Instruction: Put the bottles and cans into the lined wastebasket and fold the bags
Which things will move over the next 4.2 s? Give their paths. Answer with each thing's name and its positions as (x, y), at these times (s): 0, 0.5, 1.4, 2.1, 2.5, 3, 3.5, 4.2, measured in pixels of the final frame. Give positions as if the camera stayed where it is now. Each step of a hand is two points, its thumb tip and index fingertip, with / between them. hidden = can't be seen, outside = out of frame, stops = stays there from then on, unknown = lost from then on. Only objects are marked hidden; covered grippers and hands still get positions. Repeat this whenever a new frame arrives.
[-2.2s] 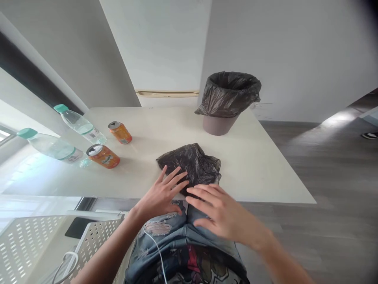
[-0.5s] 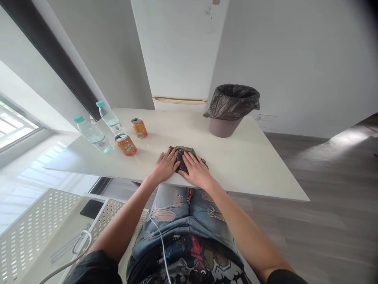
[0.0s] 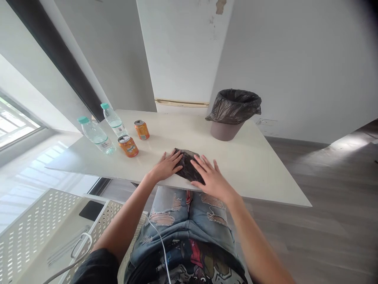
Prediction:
flat black plastic bag: (188, 165) (186, 176) (188, 165) (189, 162) (189, 161) (189, 164) (190, 163) (260, 176)
left hand: (182, 165)/(184, 153) (180, 200)/(188, 174) (179, 161)/(179, 153) (188, 168)/(190, 158) (188, 169)/(190, 158) (189, 168)/(189, 155) (170, 165)/(175, 159) (170, 164)/(175, 159)
right hand: (190, 181)/(190, 161) (204, 197)/(195, 179) (195, 168)/(195, 161) (191, 168)/(189, 157) (191, 170)/(190, 158) (193, 169)/(190, 156) (179, 186)/(181, 168) (268, 174)/(272, 172)

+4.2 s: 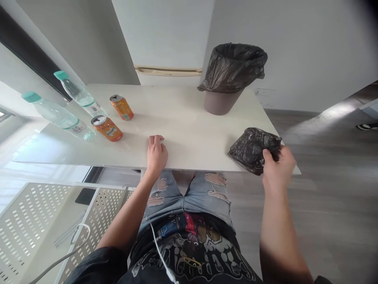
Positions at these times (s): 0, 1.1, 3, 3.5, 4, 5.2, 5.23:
flat black plastic bag: (253, 150) (263, 143) (263, 150) stops
mauve plastic wastebasket: (224, 93) (224, 93) hidden (184, 113) hidden (184, 115) (184, 115)
black bin liner bag: (233, 68) (233, 68) hidden (184, 102) hidden (184, 96) (184, 96)
left hand: (159, 146)/(164, 140) (162, 144)/(163, 139) (139, 145)/(144, 145) (136, 150)/(144, 146) (136, 148)/(143, 144) (138, 149)/(144, 151) (138, 149)/(144, 151)
right hand: (262, 148)/(267, 145) (255, 152)/(251, 141) unknown

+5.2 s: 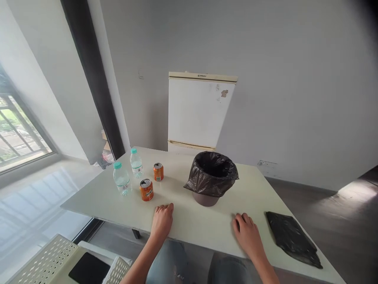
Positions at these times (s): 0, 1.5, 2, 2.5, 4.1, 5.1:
clear bottle with teal cap: (122, 179) (122, 179) (124, 181) (206, 145) (226, 172) (226, 172)
clear bottle with teal cap: (136, 163) (136, 163) (136, 163) (136, 163) (132, 144) (215, 167)
left hand: (167, 212)/(171, 215) (122, 183)/(127, 178) (122, 164)/(117, 163) (201, 131)/(199, 130) (130, 143)/(120, 131) (213, 154)/(215, 150)
right hand: (236, 220)/(234, 223) (237, 221)/(238, 227) (237, 221)/(238, 228) (237, 222)/(239, 229) (236, 223)/(240, 231) (238, 224)/(241, 232)

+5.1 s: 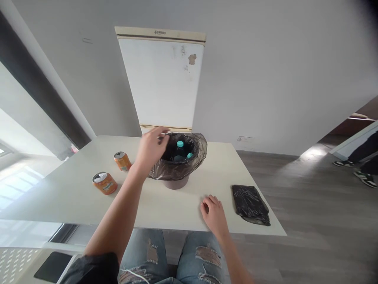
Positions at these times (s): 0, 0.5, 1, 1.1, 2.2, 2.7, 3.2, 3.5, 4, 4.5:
black bin liner bag: (179, 158) (179, 158) (179, 158) (179, 158) (179, 158) (179, 158) (171, 157) (167, 157) (168, 151) (175, 145)
orange soda can: (105, 183) (105, 184) (126, 140) (159, 140) (167, 156) hidden hidden hidden hidden hidden
orange soda can: (123, 161) (123, 161) (123, 161) (123, 161) (121, 139) (168, 148) (172, 156) (172, 156) (172, 156) hidden
left hand: (167, 137)/(171, 133) (109, 179)/(91, 170) (129, 144)/(115, 127) (162, 142)/(157, 124) (117, 139)/(106, 131) (173, 142)/(170, 140) unknown
right hand: (203, 202)/(206, 210) (202, 205)/(206, 211) (202, 202)/(205, 209) (203, 202)/(205, 209) (202, 201)/(204, 208) (205, 201)/(206, 206) (203, 198)/(205, 202) (213, 168)/(213, 168) (199, 145)/(204, 151) (219, 141)/(226, 140)

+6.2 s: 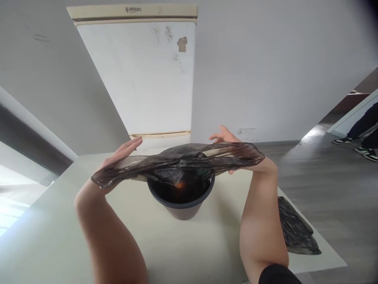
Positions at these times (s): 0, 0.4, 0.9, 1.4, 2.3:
black bin liner bag: (180, 166) (179, 171) (182, 174) (185, 178) (185, 178)
left hand: (136, 162)/(130, 148) (134, 142)/(139, 154) (174, 147)/(176, 143) (181, 154)/(185, 150) (180, 152)/(180, 169)
right hand: (224, 170)/(213, 133) (216, 138)/(211, 150) (190, 142)/(190, 149) (182, 164)/(186, 163) (188, 161)/(191, 171)

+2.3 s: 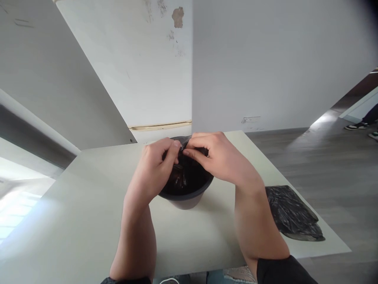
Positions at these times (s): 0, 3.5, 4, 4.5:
flat black plastic bag: (293, 213) (286, 209) (300, 198) (299, 261)
black bin liner bag: (184, 168) (239, 172) stops
right hand: (186, 151)/(189, 161) (290, 196)/(288, 194) (345, 230)/(326, 217) unknown

